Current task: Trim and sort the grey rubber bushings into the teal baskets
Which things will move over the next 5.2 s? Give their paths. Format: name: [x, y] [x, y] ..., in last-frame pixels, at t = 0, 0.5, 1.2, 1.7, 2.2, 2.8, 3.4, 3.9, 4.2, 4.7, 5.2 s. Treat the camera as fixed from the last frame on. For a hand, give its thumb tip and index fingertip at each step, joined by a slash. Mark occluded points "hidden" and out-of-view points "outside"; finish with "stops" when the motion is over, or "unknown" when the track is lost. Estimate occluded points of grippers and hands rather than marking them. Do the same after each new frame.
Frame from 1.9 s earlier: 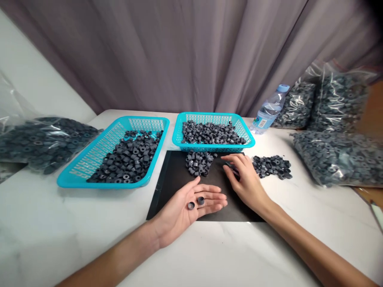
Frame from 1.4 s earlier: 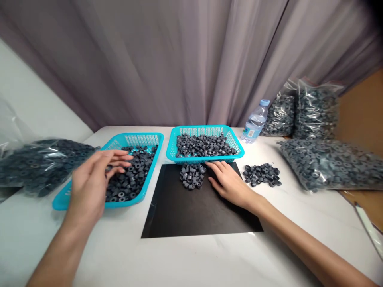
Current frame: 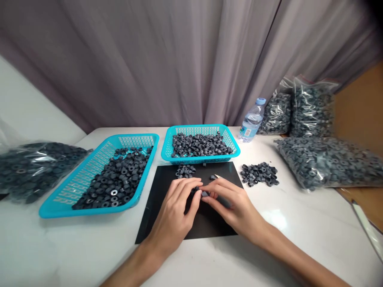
grey rubber bushing: hidden hidden [197, 186] [194, 198] [191, 203] [191, 203] [191, 203] hidden hidden hidden hidden
grey rubber bushing: [205, 194] [205, 194] [205, 193] [200, 197] [196, 201] [198, 200] [197, 202] hidden hidden hidden hidden
left hand: [197, 194]/[204, 188] [201, 198]/[206, 194] [200, 191]/[197, 184] [195, 191]/[199, 196] [193, 194]/[200, 193] [198, 198]/[204, 195] [192, 192]/[202, 196] [205, 202]/[207, 209] [208, 205]/[204, 212] [217, 201]/[217, 200] [131, 174]/[131, 169]
right hand: [208, 198]/[199, 192] [206, 200]/[201, 197] [209, 197]/[206, 198] [210, 203]/[206, 198] [211, 209]/[198, 199] [210, 207]/[201, 205] [215, 193]/[209, 184] [214, 187]/[209, 183] [215, 182]/[214, 185] [213, 172]/[203, 167] [210, 174]/[201, 173]

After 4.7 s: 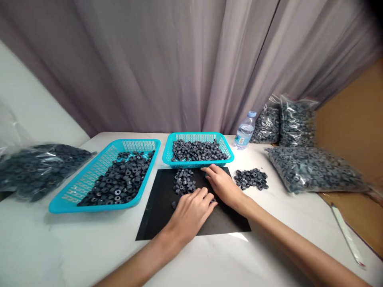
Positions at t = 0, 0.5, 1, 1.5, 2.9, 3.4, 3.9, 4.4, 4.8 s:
left hand: [214, 202]/[214, 201] [137, 174]/[137, 170] [199, 196]/[203, 183] [196, 194]/[198, 189] [146, 177]/[147, 171] [187, 199]/[186, 203] [196, 206]/[195, 197] [197, 211]/[196, 202] [196, 211]/[194, 205]
right hand: [210, 176]/[201, 171] [207, 177]/[199, 176] [203, 190]/[199, 187] [205, 193]/[203, 190] [202, 201]/[201, 192] [201, 203]/[196, 194] [201, 207]/[194, 201] [202, 199]/[200, 203] [198, 205]/[197, 207]

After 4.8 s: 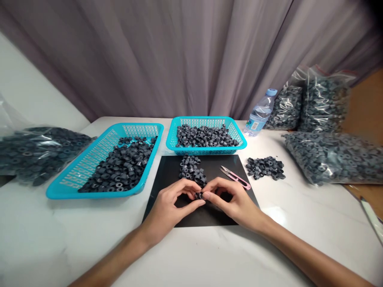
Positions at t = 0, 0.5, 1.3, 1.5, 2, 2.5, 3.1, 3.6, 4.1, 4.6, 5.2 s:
left hand: [202, 200]/[200, 194] [194, 195]/[195, 188] [195, 190]/[194, 183] [199, 191]/[200, 189] [195, 195]/[197, 192] [196, 194]/[197, 186] [195, 194]/[197, 185] [197, 194]/[200, 190] [194, 187]/[191, 181] [198, 192]/[194, 186] [188, 191]/[186, 184]
right hand: [205, 194]/[203, 196] [208, 190]/[201, 178] [207, 188]/[205, 188] [209, 188]/[206, 189] [208, 188]/[207, 186] [207, 192]/[205, 189] [208, 193]/[204, 192] [207, 195]/[202, 191] [212, 192]/[204, 189] [211, 191]/[206, 185] [143, 163]/[138, 165]

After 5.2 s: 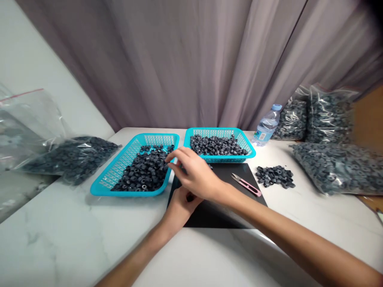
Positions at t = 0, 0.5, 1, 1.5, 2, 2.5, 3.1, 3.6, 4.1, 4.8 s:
grey rubber bushing: hidden hidden hidden [216, 202] [219, 194] [221, 193] [216, 194] [208, 188] hidden hidden
left hand: [204, 192]/[202, 186] [189, 178]/[188, 174] [166, 165]/[163, 164] [216, 196]/[217, 201] [200, 183]/[201, 186] [217, 205]/[219, 191] [212, 200]/[217, 196] [206, 191]/[206, 187] [167, 164]/[162, 157] [218, 199]/[221, 200]
right hand: [171, 165]/[167, 166] [237, 180]/[233, 182] [233, 186]/[229, 187] [223, 204]/[221, 203] [224, 198]/[222, 199] [224, 194]/[221, 193] [227, 191]/[223, 188] [226, 195]/[217, 191] [226, 191]/[225, 191] [224, 194]/[226, 192]

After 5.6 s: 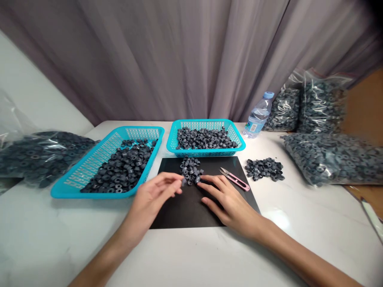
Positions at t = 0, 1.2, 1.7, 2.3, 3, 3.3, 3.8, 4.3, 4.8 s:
left hand: [181, 182]/[183, 181] [199, 198]/[201, 195] [200, 200]/[200, 194] [198, 197]/[198, 191] [203, 204]/[202, 193] [201, 203]/[201, 194] [201, 203]/[201, 196] [200, 203]/[203, 200] [123, 158]/[118, 150]
right hand: [206, 200]/[197, 186] [207, 199]/[208, 198] [207, 197]/[211, 192] [208, 196]/[202, 190] [209, 197]/[205, 194] [209, 197]/[207, 194] [209, 194]/[202, 193] [208, 194]/[205, 193] [209, 194]/[198, 188]

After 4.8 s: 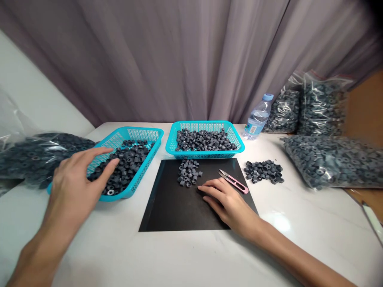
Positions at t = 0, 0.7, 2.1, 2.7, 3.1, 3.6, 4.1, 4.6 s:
left hand: [121, 160]/[116, 152] [200, 194]/[208, 190] [193, 192]/[192, 186] [188, 203]/[189, 191] [188, 200]/[190, 192] [189, 196]/[189, 189] [186, 188]/[188, 189] [121, 160]/[119, 162]
right hand: [208, 197]/[196, 190] [215, 186]/[211, 182] [196, 190]/[192, 190] [202, 198]/[200, 186] [202, 197]/[200, 189] [202, 188]/[199, 185] [208, 188]/[201, 184] [204, 193]/[195, 187]

